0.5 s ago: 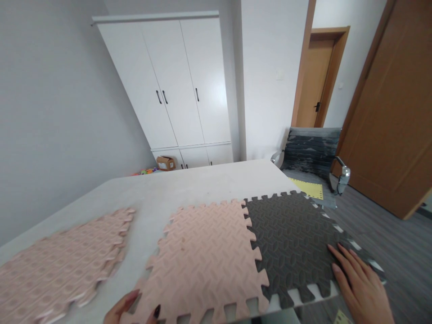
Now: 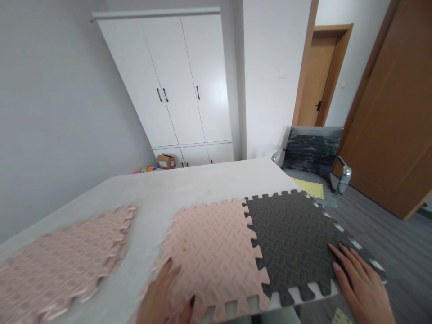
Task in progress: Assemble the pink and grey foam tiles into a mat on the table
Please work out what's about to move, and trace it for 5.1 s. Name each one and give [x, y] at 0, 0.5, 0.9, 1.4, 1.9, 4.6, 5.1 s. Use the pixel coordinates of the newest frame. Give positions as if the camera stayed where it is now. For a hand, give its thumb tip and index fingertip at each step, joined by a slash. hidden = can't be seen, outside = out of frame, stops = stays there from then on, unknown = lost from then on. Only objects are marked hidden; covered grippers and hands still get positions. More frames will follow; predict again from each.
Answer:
pink foam tile with a small stain: [209, 251] [210, 252] [208, 252] [209, 237] stops
pink foam tile: [67, 254] [67, 254] [67, 254] [67, 254] [67, 254] [120, 177] [267, 176]
left hand: [195, 294]/[191, 267] [261, 291]/[266, 278] [260, 286]/[265, 274] [261, 284]/[263, 279] [262, 281]/[264, 273] [112, 206]/[112, 209] [247, 190]/[244, 188]
right hand: [336, 271]/[333, 249] [330, 265]/[326, 246] [269, 271]/[253, 256] [257, 260]/[245, 245] [251, 242]/[245, 227] [278, 181]/[271, 181] [304, 176]/[301, 175]

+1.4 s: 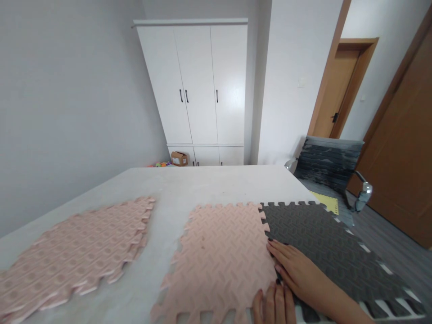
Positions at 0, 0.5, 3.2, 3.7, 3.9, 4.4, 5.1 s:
pink foam tile: [88, 245] [88, 245] [154, 169] [286, 182] stops
left hand: [285, 292]/[287, 288] [287, 289]/[288, 282] [153, 194]/[151, 197] [267, 194]/[264, 193] [267, 199]/[262, 196] [269, 203]/[266, 197] [291, 210]/[284, 205]
right hand: [279, 267]/[266, 249] [273, 248]/[265, 232] [300, 189]/[291, 188] [327, 187]/[322, 186] [319, 200]/[317, 194] [316, 199]/[314, 195] [321, 199]/[317, 198]

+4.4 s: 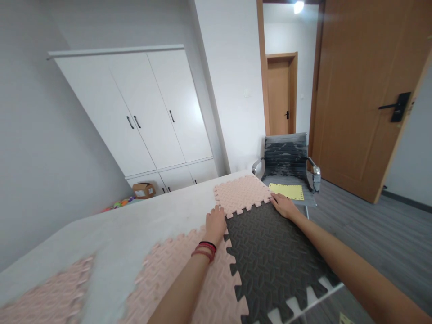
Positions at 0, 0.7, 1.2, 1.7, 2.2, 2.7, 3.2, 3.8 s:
left hand: [229, 218]/[226, 212] [249, 219]/[244, 215] [256, 216]/[249, 207] [259, 216]/[253, 205] [264, 216]/[262, 206] [265, 216]/[262, 206] [268, 216]/[265, 206] [259, 223]/[259, 209]
right hand: [271, 199]/[271, 195] [274, 197]/[274, 197] [267, 205]/[262, 199] [270, 199]/[269, 198] [271, 204]/[267, 202] [272, 205]/[270, 193] [272, 205]/[268, 198] [272, 206]/[267, 202]

